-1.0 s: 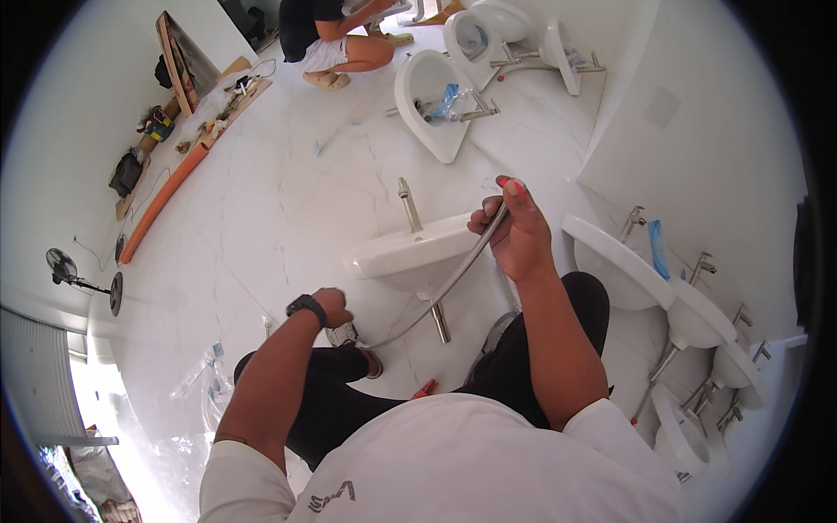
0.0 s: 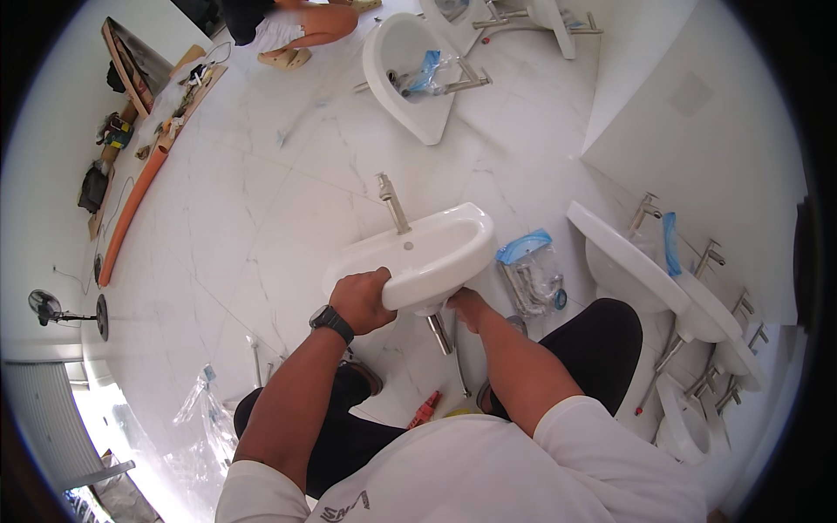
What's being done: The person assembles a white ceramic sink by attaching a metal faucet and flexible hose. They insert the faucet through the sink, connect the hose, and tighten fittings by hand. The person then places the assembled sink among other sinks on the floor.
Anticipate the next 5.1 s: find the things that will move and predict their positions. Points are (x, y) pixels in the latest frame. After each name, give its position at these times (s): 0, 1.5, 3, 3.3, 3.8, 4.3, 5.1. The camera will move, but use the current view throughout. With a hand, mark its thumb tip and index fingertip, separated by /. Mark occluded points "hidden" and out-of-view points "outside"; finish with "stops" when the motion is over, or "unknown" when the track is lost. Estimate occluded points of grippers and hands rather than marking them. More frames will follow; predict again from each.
white ceramic sink with faucet and drain pipe: (416, 261) outside (304, 471) (301, 495) (281, 473) (283, 421) (271, 503)
gray flexible hose with red nut: (460, 366) (460, 366) (460, 366) (460, 366) (460, 366) (460, 319) (362, 346)
left hand: (391, 309)/(383, 288) outside/(169, 456) (271, 476)/(258, 471) (270, 426)/(239, 402) (284, 402)/(264, 389) (282, 397)/(260, 387) (293, 387)/(275, 389)
right hand: (443, 302)/(445, 296) (471, 241)/(420, 240) (355, 344)/(357, 336) (346, 358)/(352, 346) (432, 302)/(441, 303) (459, 323)/(464, 312) (453, 218)/(442, 184)

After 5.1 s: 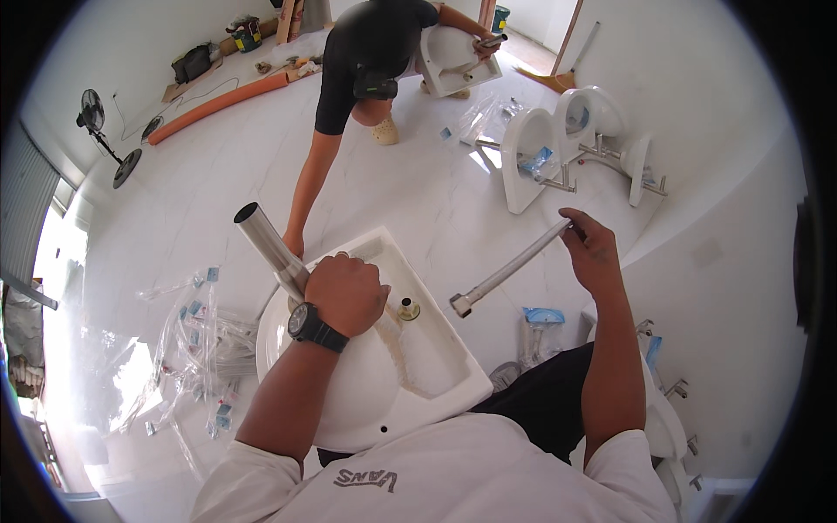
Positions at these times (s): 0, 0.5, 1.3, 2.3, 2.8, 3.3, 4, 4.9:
white ceramic sink with faucet and drain pipe: (373, 346) (371, 356) (372, 364) (377, 363) (376, 357) (375, 358) (364, 346) (373, 346)
gray flexible hose with red nut: (539, 245) (355, 90) (308, 208) (308, 222) (356, 222) (359, 218) (384, 212) (331, 227)
left hand: (385, 292)/(363, 288) (417, 297)/(375, 267) (396, 263)/(371, 280) (397, 253)/(370, 268) (387, 227)/(355, 231) (400, 244)/(368, 243) (227, 239)/(256, 240) (383, 243)/(390, 249)
right hand: (561, 235)/(561, 217) (389, 148)/(415, 148) (389, 231)/(380, 211) (409, 304)/(402, 287) (410, 306)/(401, 292) (413, 303)/(408, 288) (409, 307)/(401, 290) (407, 297)/(409, 295)

